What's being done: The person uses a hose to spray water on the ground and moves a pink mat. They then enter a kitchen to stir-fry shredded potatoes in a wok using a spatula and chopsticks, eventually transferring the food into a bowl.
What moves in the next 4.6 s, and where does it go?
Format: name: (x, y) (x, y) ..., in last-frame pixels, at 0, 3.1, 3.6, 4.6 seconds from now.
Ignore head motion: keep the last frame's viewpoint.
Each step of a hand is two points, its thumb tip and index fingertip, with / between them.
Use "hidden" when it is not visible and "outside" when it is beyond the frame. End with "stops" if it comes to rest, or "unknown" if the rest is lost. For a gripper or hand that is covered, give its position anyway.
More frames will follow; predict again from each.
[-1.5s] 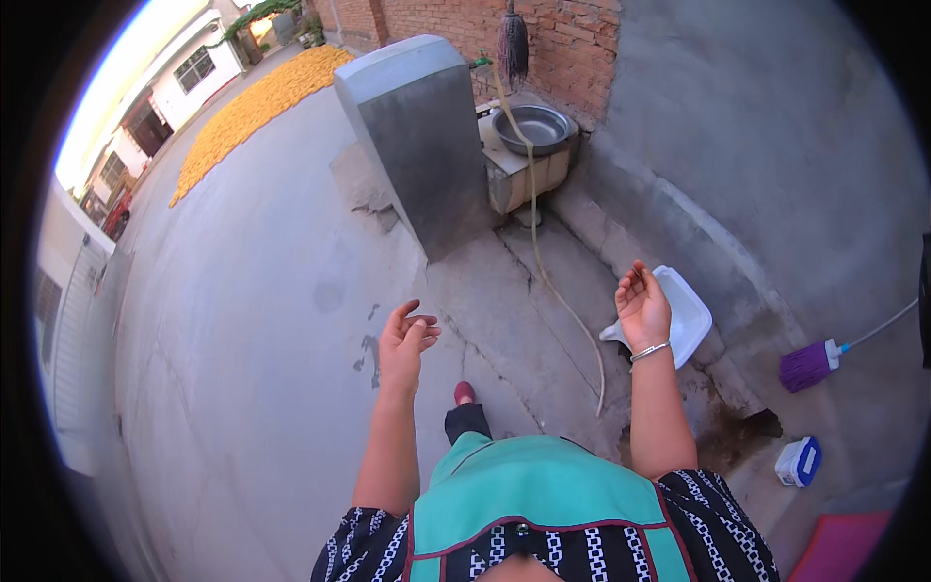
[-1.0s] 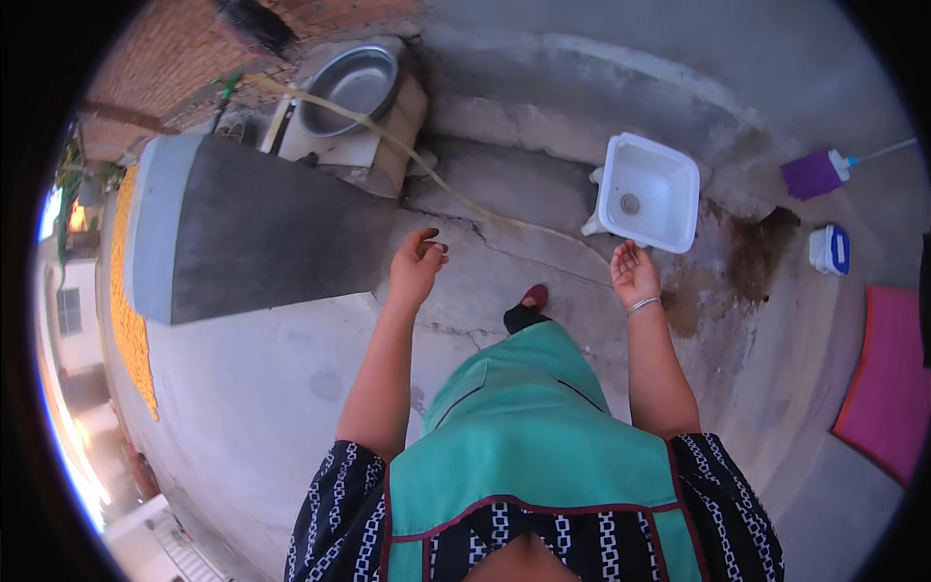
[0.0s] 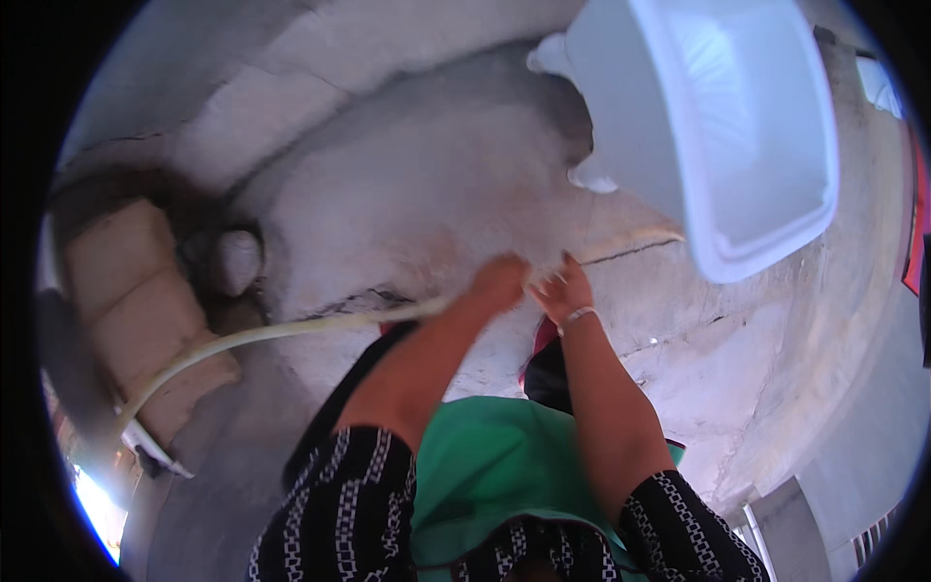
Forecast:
yellowish rubber hose: (327, 323) outside outside outside
left hand: (513, 284)/(520, 274) outside outside outside

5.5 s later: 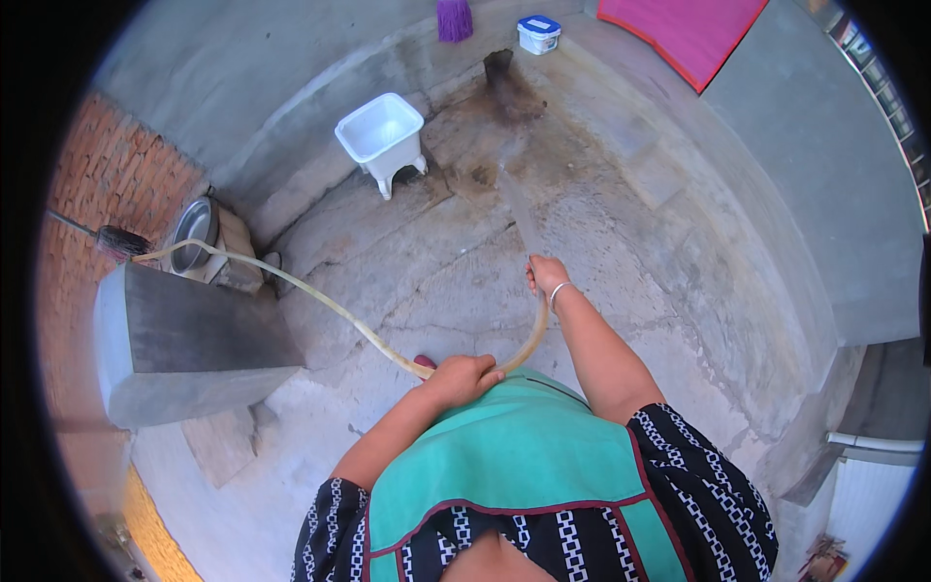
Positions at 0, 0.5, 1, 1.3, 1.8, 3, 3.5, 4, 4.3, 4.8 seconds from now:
yellowish rubber hose: (390, 352) (377, 350) (375, 349) (388, 336) (385, 334) (357, 276) (342, 201) (354, 155) (361, 140) (366, 132)
left hand: (501, 376)/(489, 374) (491, 383)/(478, 382) (492, 377)/(480, 377) (504, 360)/(488, 359) (501, 358)/(487, 356) (459, 258)/(451, 263) (418, 160)/(414, 170) (424, 104)/(422, 114) (428, 101)/(423, 112) (437, 90)/(432, 101)
right hand: (532, 256)/(528, 270) (500, 266)/(500, 280) (527, 265)/(522, 278) (559, 262)/(552, 271) (546, 241)/(542, 253) (518, 192)/(512, 199) (482, 126)/(477, 134) (478, 101)/(474, 105) (467, 108)/(466, 115) (487, 105)/(484, 108)

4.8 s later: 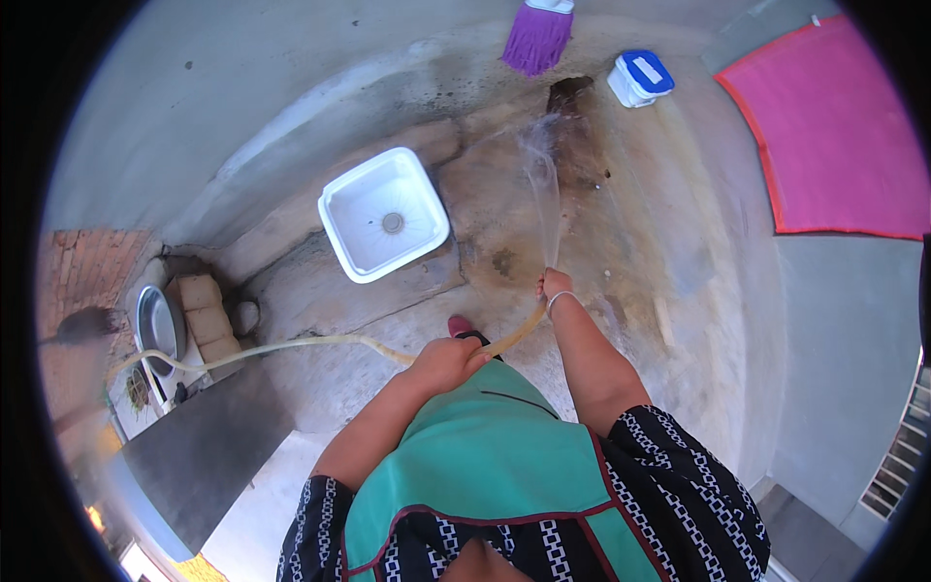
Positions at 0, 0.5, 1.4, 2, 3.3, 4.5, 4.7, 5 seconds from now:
yellowish rubber hose: (367, 342) (380, 328) (383, 320) (358, 304) (181, 385) (149, 369) stops
left hand: (487, 358)/(475, 356) (503, 357)/(489, 355) (501, 335)/(491, 333) (469, 340)/(459, 339) (153, 363)/(162, 360) (106, 387)/(105, 384) stops
right hand: (546, 268)/(540, 276) (570, 289)/(564, 292) (561, 252)/(556, 258) (524, 247)/(517, 255) (157, 377)/(162, 384) (131, 340)/(134, 347) stops

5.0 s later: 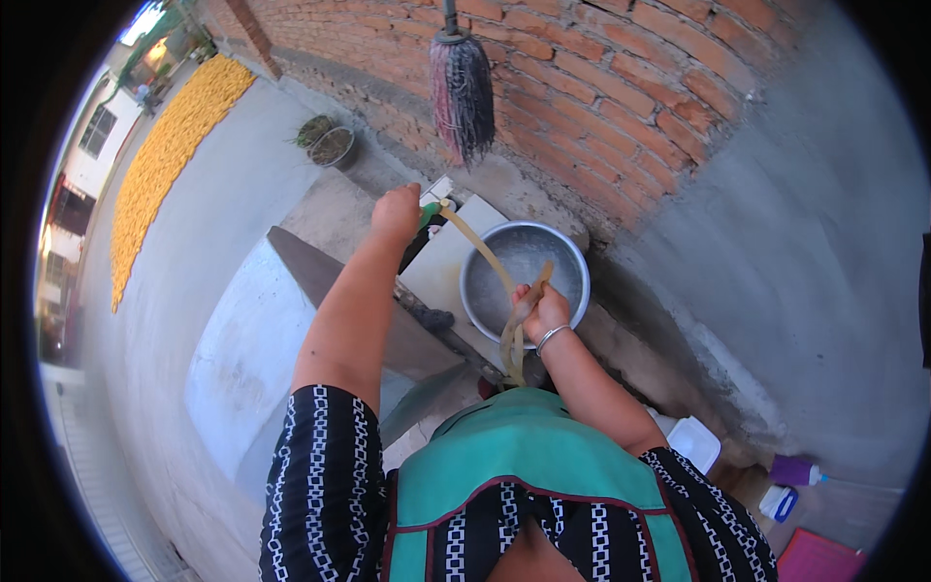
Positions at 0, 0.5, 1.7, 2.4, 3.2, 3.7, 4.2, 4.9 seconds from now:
yellowish rubber hose: (511, 332) (534, 353) (496, 320) (426, 328) hidden hidden hidden hidden
left hand: (412, 204)/(414, 190) (420, 196)/(404, 194) (458, 160)/(462, 166) (422, 198)/(406, 176) outside outside outside unknown
right hand: (545, 281)/(529, 282) (569, 311)/(553, 313) (558, 440)/(564, 436) (434, 376)/(442, 354) outside outside outside unknown

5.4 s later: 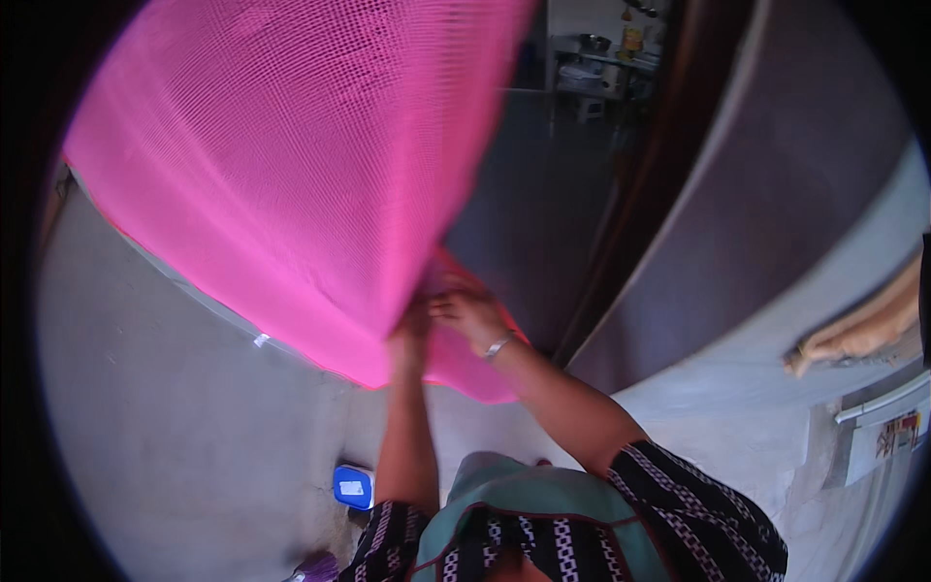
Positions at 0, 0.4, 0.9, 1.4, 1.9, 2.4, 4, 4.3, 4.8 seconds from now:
pink mesh door curtain: (305, 175) (768, 48) stops
metal spatula: hidden hidden hidden hidden hidden (749, 70) (792, 114) stops
left hand: (412, 312)/(416, 302) (350, 225)/(356, 219) (469, 108)/(474, 106) (568, 67)/(572, 69) (647, 69)/(650, 72) (704, 74)/(707, 77) (767, 103)/(767, 105) stops
right hand: (449, 296)/(441, 280) (389, 216)/(377, 221) (496, 106)/(487, 109) (599, 75)/(592, 73) (661, 75)/(657, 72) (715, 82)/(711, 79) (798, 117)/(800, 120) (798, 106)/(798, 106) (798, 104)/(800, 107)

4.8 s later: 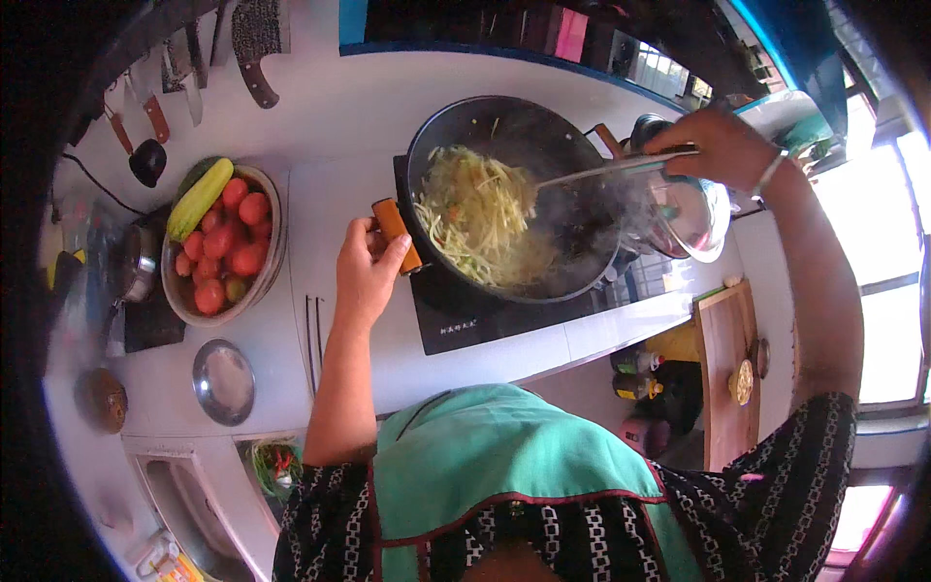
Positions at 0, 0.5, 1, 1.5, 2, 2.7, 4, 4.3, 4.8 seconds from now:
metal spatula: (596, 172) (571, 196) (604, 173) (608, 196) (585, 170) (635, 198) (605, 244) (555, 202) (582, 285)
right hand: (679, 172)/(665, 154) (660, 204)/(647, 188) (684, 185)/(671, 175) (678, 206)/(658, 195) (662, 193)/(641, 177) (694, 188)/(683, 178) (698, 229)/(669, 205) (613, 259)/(600, 222) (635, 342)/(630, 310)

